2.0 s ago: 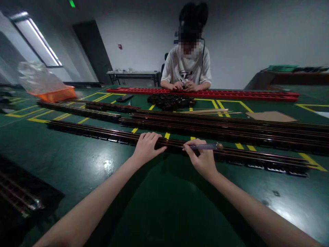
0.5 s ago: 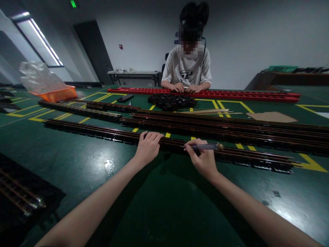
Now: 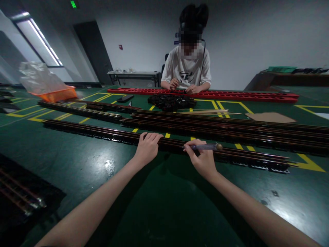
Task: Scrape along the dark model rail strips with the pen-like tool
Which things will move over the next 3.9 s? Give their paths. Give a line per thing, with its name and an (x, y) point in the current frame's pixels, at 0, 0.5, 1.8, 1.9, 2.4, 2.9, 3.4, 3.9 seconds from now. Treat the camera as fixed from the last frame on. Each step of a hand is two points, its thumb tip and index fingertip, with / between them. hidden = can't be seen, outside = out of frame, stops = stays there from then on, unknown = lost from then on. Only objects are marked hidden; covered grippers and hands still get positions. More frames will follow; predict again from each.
long dark model rail strip: (167, 145) (165, 144) (162, 143) stops

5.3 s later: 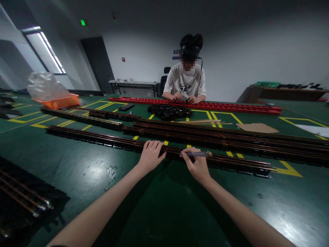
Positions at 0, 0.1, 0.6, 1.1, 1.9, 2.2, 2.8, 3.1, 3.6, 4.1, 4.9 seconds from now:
long dark model rail strip: (158, 150) (157, 150) (157, 150) (157, 151) (158, 151) (158, 151) (157, 151) (158, 150) (157, 150) (157, 150) (149, 148)
left hand: (165, 152)/(164, 146) (164, 151)/(163, 145) (164, 151)/(164, 145) (164, 151)/(164, 146) (164, 151)/(164, 145) (164, 152)/(164, 146) (164, 152)/(164, 145) (164, 151)/(164, 146) (163, 152)/(164, 146) (163, 151)/(164, 146) (156, 151)/(164, 144)

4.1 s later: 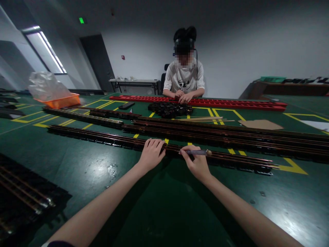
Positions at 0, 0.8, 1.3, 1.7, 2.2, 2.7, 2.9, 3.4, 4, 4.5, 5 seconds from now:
long dark model rail strip: (157, 148) (150, 146) (150, 147) (150, 146) (147, 146) (148, 146) (147, 145) (148, 146) (147, 146) (143, 146) (142, 146)
left hand: (164, 149)/(165, 144) (157, 149)/(165, 142) (165, 152)/(165, 143) (167, 150)/(164, 143) (166, 149)/(165, 143) stops

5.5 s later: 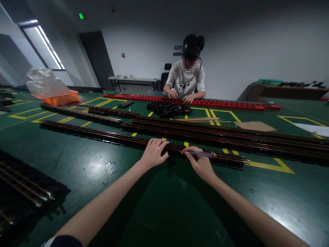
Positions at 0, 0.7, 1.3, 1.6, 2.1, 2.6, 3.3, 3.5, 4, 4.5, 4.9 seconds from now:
purple-grey pen-like tool: (200, 154) (203, 154) (206, 153) (205, 154) (205, 153) (206, 154) (207, 152) (207, 153) (208, 152) (210, 156) (214, 156)
right hand: (186, 152)/(183, 153) (187, 152)/(185, 153) (189, 151)/(188, 153) (189, 151)/(188, 154) (189, 151)/(187, 154) (190, 151)/(189, 154) (191, 150)/(191, 154) (191, 150)/(190, 154) (192, 150)/(191, 154) (193, 153)/(191, 155) (196, 152)/(193, 154)

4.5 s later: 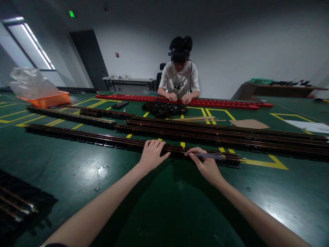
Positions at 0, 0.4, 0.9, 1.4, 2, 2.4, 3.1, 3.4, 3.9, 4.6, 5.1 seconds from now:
purple-grey pen-like tool: (207, 156) (210, 155) (216, 153) (219, 153) (220, 153) (222, 152) (221, 151) (220, 151) (222, 155) (222, 160) (222, 160)
left hand: (169, 152)/(165, 144) (169, 152)/(164, 144) (168, 152)/(164, 144) (169, 151)/(164, 144) (168, 151)/(164, 144) (168, 152)/(164, 145) (168, 151)/(170, 145) (168, 153)/(174, 146) (179, 155)/(176, 147) (176, 155)/(177, 146) (176, 155)/(177, 146)
right hand: (190, 153)/(187, 155) (192, 152)/(190, 154) (198, 151)/(196, 155) (200, 151)/(199, 156) (201, 151)/(199, 156) (204, 150)/(202, 154) (204, 150)/(202, 154) (204, 150)/(202, 156) (203, 154)/(202, 157) stops

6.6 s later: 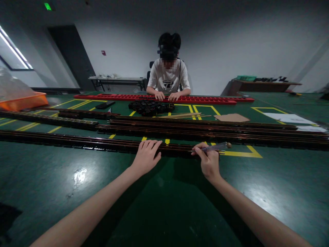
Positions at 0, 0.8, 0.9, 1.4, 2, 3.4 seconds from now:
purple-grey pen-like tool: (213, 148) (216, 148) (217, 147) (218, 147) (219, 147) (233, 150)
right hand: (196, 147)/(193, 151) (199, 147)/(195, 151) (200, 146)/(196, 151) (200, 146)/(197, 151) (200, 147)/(198, 151) (213, 148)/(209, 153)

